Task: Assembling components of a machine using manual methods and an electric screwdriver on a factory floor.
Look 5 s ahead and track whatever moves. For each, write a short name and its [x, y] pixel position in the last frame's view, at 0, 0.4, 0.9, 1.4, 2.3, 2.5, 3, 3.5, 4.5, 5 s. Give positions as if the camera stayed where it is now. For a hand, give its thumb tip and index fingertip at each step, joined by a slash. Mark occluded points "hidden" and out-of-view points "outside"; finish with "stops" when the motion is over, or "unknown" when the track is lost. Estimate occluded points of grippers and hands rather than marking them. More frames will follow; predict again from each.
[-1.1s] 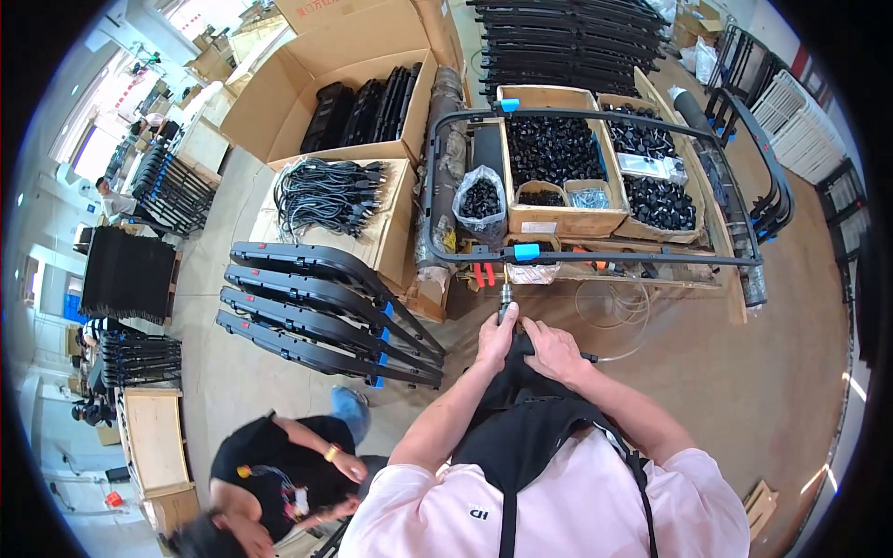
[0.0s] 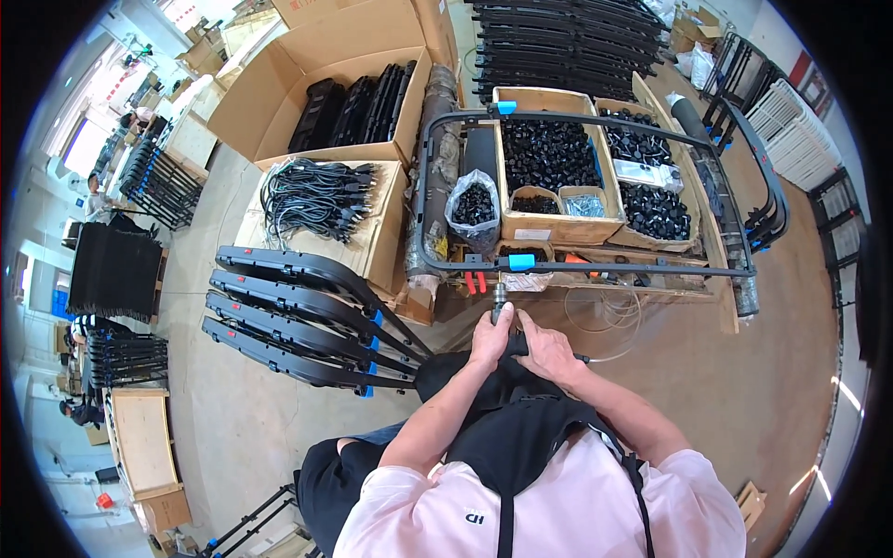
black pneumatic drill: [508, 332] [507, 335] [505, 340] [523, 341] [524, 331] [524, 331] [525, 338] [535, 357] [671, 290] [675, 286]
left hand: [510, 305]/[506, 318] [509, 307]/[505, 320] [508, 315]/[504, 325] [528, 315]/[523, 328] [531, 305]/[517, 319] [530, 305]/[517, 317] [531, 316]/[525, 330] [540, 351]/[525, 360] [649, 233]/[644, 222] [640, 226]/[633, 232]
right hand: [522, 358]/[525, 315] [522, 360]/[520, 335] [522, 367]/[521, 342] [537, 368]/[540, 331] [537, 358]/[546, 317] [543, 355]/[538, 329] [538, 365]/[538, 342] [550, 390]/[548, 356] [668, 292]/[678, 279] [703, 271]/[695, 267]

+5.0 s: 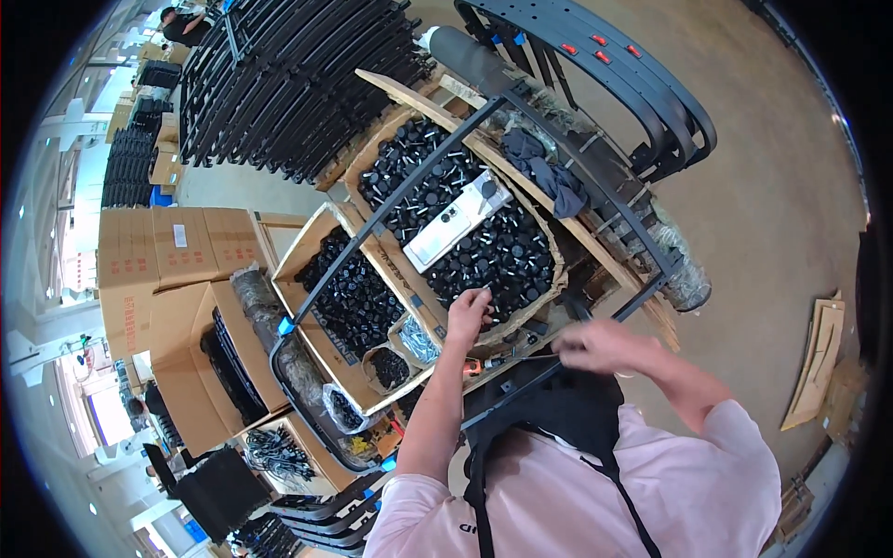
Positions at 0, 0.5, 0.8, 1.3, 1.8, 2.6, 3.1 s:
black threaded knob: [487, 307] [487, 239] [473, 104] [484, 99] stops
black threaded knob: hidden hidden [541, 278] [622, 289] [652, 281] [666, 288] [674, 279]
left hand: [490, 295]/[490, 299] [482, 228]/[494, 225] [479, 114]/[472, 100] [486, 104]/[487, 88] [493, 100]/[491, 82] [499, 93]/[496, 85] [499, 96]/[498, 87]
right hand: [573, 353]/[565, 343] [519, 256]/[521, 249] [542, 292]/[538, 275] [623, 303]/[624, 285] [652, 293]/[656, 275] [668, 302]/[668, 281] [668, 284]/[678, 275]

